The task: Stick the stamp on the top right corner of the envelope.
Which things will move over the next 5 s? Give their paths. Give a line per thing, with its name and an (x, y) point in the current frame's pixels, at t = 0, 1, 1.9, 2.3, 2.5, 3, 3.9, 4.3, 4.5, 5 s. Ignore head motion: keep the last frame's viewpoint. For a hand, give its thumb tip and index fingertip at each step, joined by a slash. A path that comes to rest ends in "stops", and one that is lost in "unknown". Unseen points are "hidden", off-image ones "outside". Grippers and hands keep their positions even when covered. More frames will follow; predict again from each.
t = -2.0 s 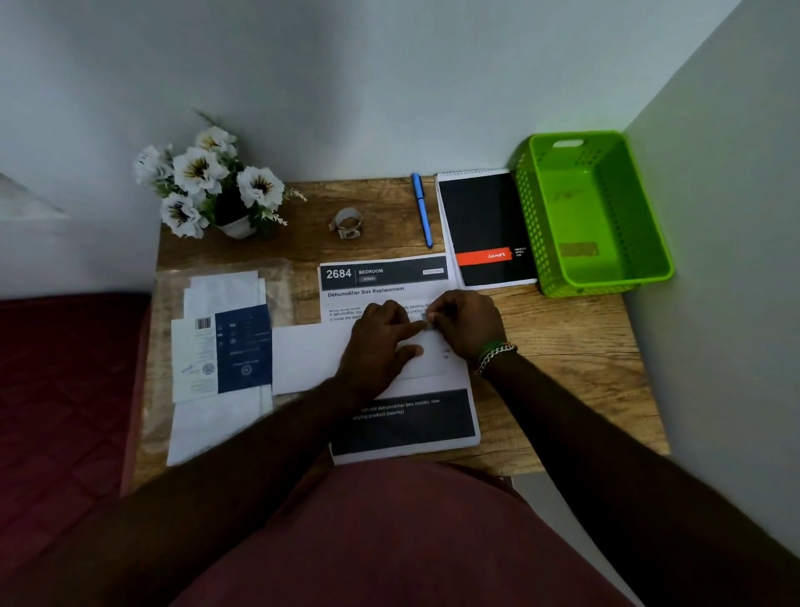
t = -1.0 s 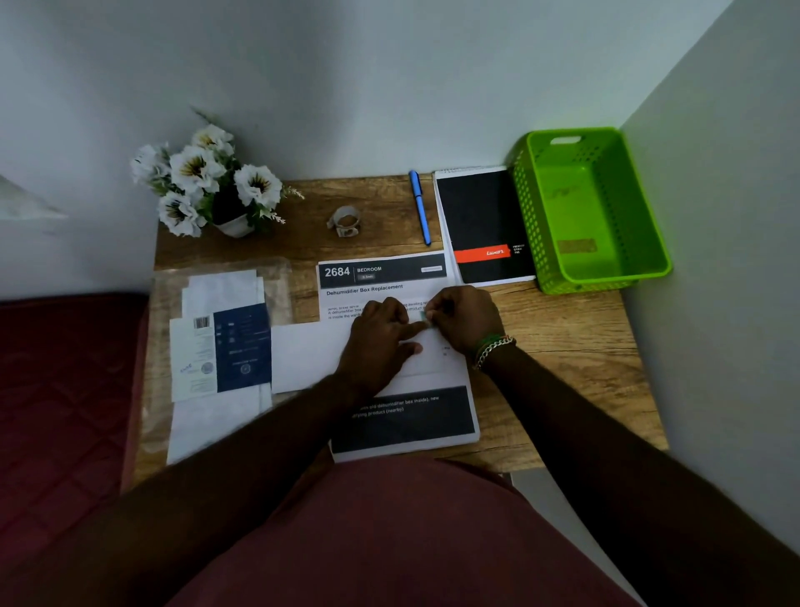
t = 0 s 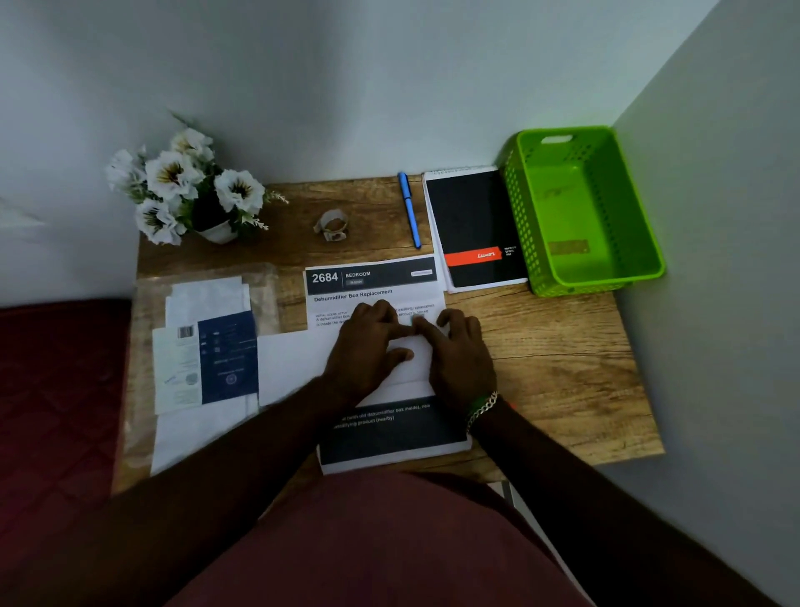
left hand: (412, 351)/(415, 324) (415, 354)/(411, 314) (415, 356)/(412, 314) (415, 353)/(412, 315) (421, 325)/(413, 312) (420, 326)/(412, 311) (419, 331)/(398, 299) (416, 335)/(398, 306) (417, 335)/(400, 308) (313, 353)/(280, 327)
right hand: (432, 346)/(421, 316) (415, 326)/(424, 329) (418, 327)/(427, 338) (433, 321)/(441, 328) (423, 319)/(433, 325) (426, 325)/(433, 329) (414, 316)/(428, 327) (420, 313)/(432, 326) (422, 322)/(437, 335) (440, 336)/(445, 334)

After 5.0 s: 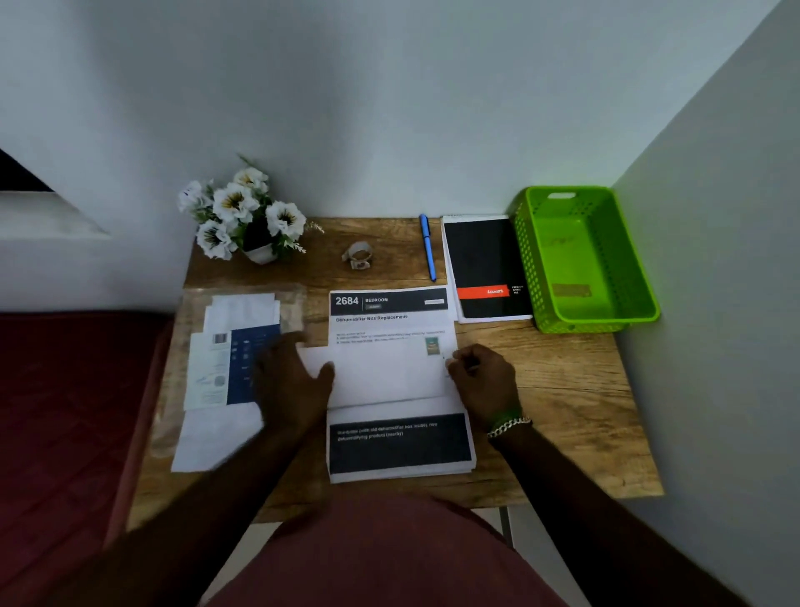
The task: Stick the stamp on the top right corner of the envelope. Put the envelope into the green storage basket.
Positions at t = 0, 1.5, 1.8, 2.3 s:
small postage stamp: (432, 345) (646, 331) (633, 318) (628, 316)
white envelope: (372, 372) (609, 282) (599, 278) (598, 273)
left hand: (331, 366)/(305, 340) (588, 271)/(551, 220) (580, 287)/(561, 267) (587, 305)/(573, 274)
right hand: (449, 359)/(454, 358) (625, 331)/(625, 336) (617, 312)/(609, 326) (610, 310)/(619, 329)

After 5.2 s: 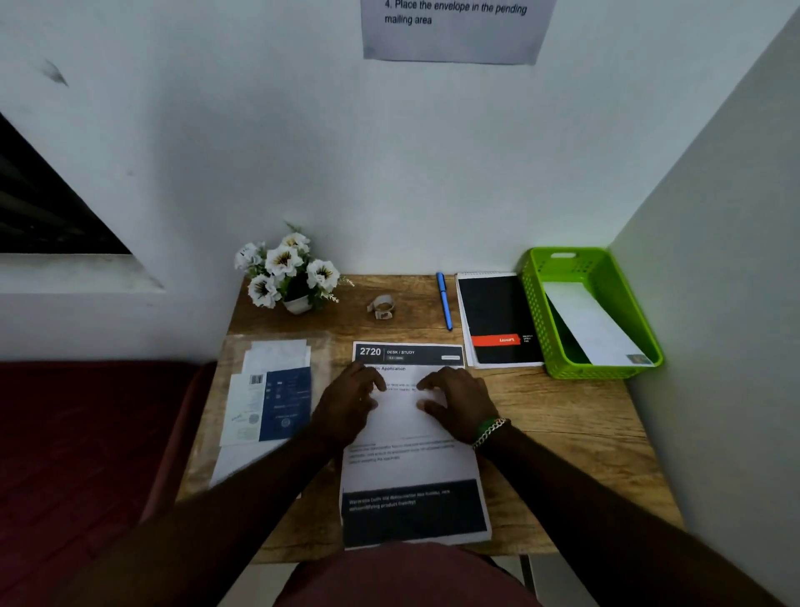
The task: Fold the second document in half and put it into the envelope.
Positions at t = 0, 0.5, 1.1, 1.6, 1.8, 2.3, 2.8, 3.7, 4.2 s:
printed paper document: (410, 448) (406, 406) (417, 377) (404, 378) (402, 385) (407, 406) (407, 420) (413, 420) (404, 416)
left hand: (375, 404)/(384, 391) (410, 339)/(412, 340) (409, 317)/(403, 315) (390, 323)/(389, 325) (390, 333)/(388, 330) (392, 408)/(387, 394) (392, 392)/(401, 380) (383, 381)/(384, 381) (365, 382)/(368, 381)
right hand: (417, 400)/(420, 389) (413, 342)/(419, 348) (425, 323)/(431, 323) (456, 333)/(459, 331) (455, 350)/(463, 345) (446, 411)/(441, 399) (423, 386)/(426, 384) (430, 389)/(434, 388) (472, 384)/(473, 376)

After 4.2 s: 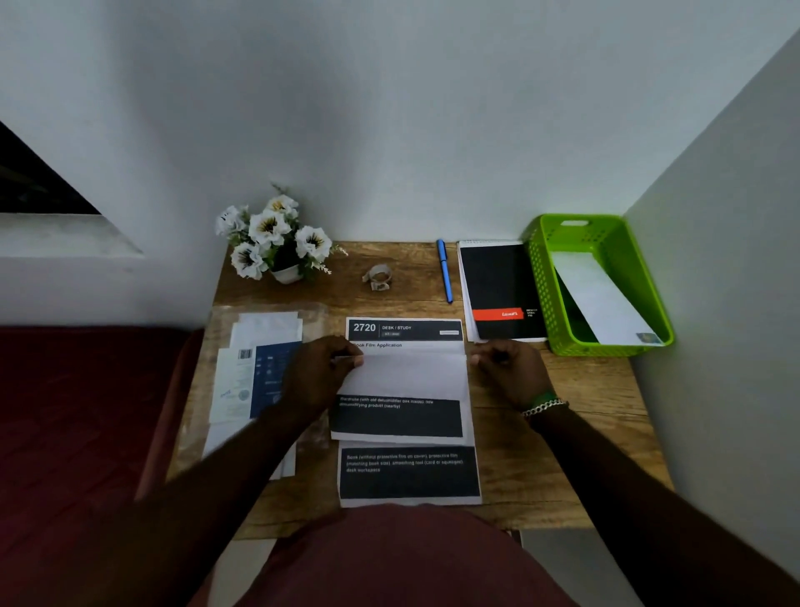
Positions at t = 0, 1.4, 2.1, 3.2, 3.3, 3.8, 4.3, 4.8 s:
printed paper document: (401, 393) (414, 414) (414, 384) (406, 394) stops
left hand: (360, 358)/(363, 357) (415, 375)/(409, 371) (402, 355)/(403, 357) (414, 420)/(402, 373) (410, 422)/(399, 374) (355, 432)/(351, 408) (222, 492)/(204, 473) (227, 494)/(196, 479)
right hand: (472, 361)/(474, 352) (422, 372)/(417, 374) (436, 356)/(432, 361) (417, 418)/(420, 378) (420, 416)/(422, 376) (431, 410)/(433, 378) (295, 479)/(281, 463) (291, 450)/(270, 442)

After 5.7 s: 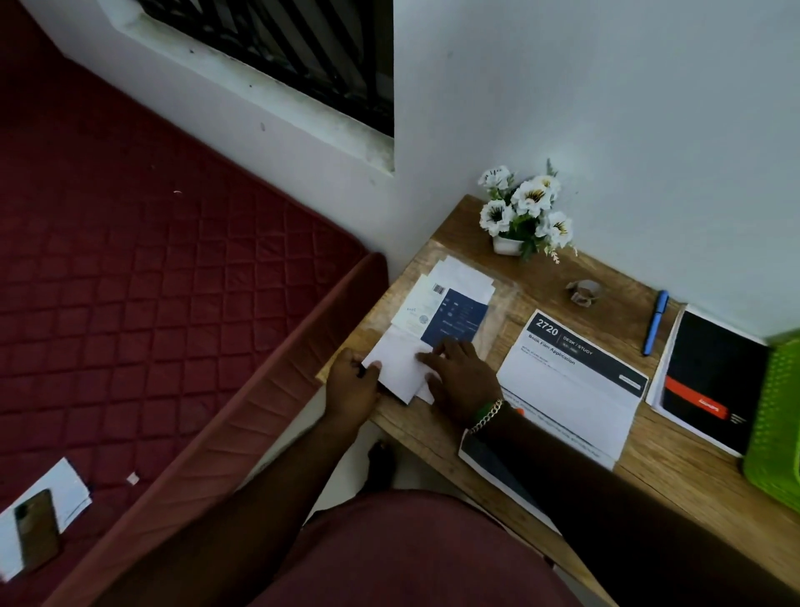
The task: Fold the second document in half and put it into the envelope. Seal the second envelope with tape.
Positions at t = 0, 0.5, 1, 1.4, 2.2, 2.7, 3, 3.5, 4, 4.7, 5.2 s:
printed paper document: (569, 398) (569, 398) (569, 398) (569, 398) (569, 398) (569, 398) (569, 398) (569, 398) (569, 398) (632, 391) (668, 374)
white envelope: (422, 335) (400, 339) (386, 351) (392, 343) (530, 352) (551, 363) (551, 373) (537, 364) (515, 358) (504, 331) (501, 324)
left hand: (377, 363)/(371, 368) (366, 368)/(360, 362) (362, 379)/(335, 380) (355, 368)/(346, 359) (591, 395)/(593, 307) (569, 417)/(634, 336) (558, 424)/(625, 348) (547, 413)/(620, 343) (522, 399)/(562, 332) (508, 377)/(536, 298) (511, 372)/(537, 288)
right hand: (424, 375)/(420, 350) (424, 380)/(417, 354) (424, 384)/(417, 352) (425, 384)/(414, 359) (598, 349)/(605, 333) (671, 406)/(660, 404) (648, 413)/(642, 411) (633, 419)/(621, 395) (606, 393)/(607, 390) (660, 410)/(665, 406) (692, 411)/(703, 410)

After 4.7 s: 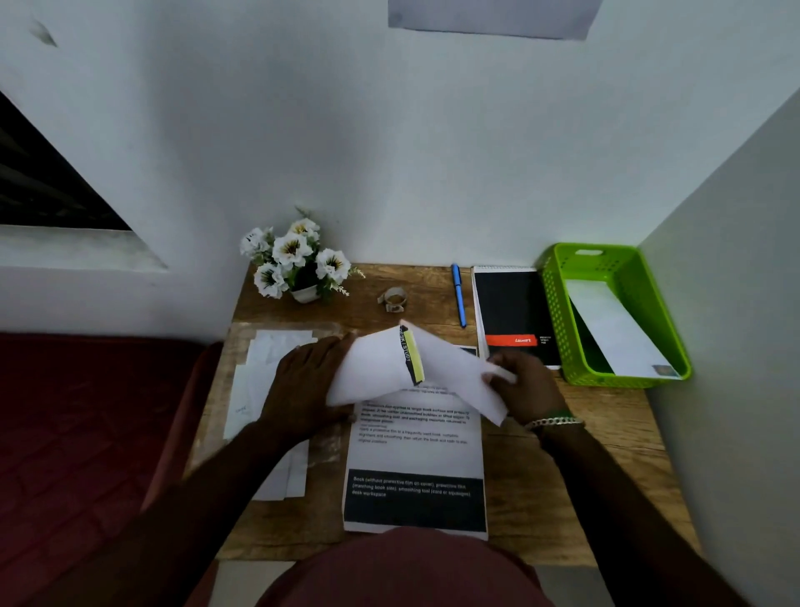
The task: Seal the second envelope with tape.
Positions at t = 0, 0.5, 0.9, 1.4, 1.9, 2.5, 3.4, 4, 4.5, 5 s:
printed paper document: (456, 373) (466, 351) (472, 356) (470, 374) (453, 377) hidden hidden hidden hidden hidden
white envelope: (338, 378) (332, 374) (331, 371) (334, 372) (364, 389) (375, 381) (377, 381) (378, 379) (413, 316) (409, 315)
left hand: (358, 422)/(345, 335) (359, 415)/(341, 326) (359, 414)/(339, 324) (362, 415)/(346, 325) (391, 431)/(387, 341) (407, 417)/(391, 333) (414, 419)/(401, 334) (420, 413)/(402, 328) (441, 307)/(434, 295) (352, 287)/(356, 287)
right hand: (485, 375)/(486, 369) (499, 367)/(503, 364) (507, 368)/(508, 363) (503, 374)/(497, 367) (460, 365)/(460, 341) (459, 349)/(451, 341) (458, 354)/(467, 349) (460, 353)/(466, 342) (441, 324)/(448, 314) (477, 328)/(474, 329)

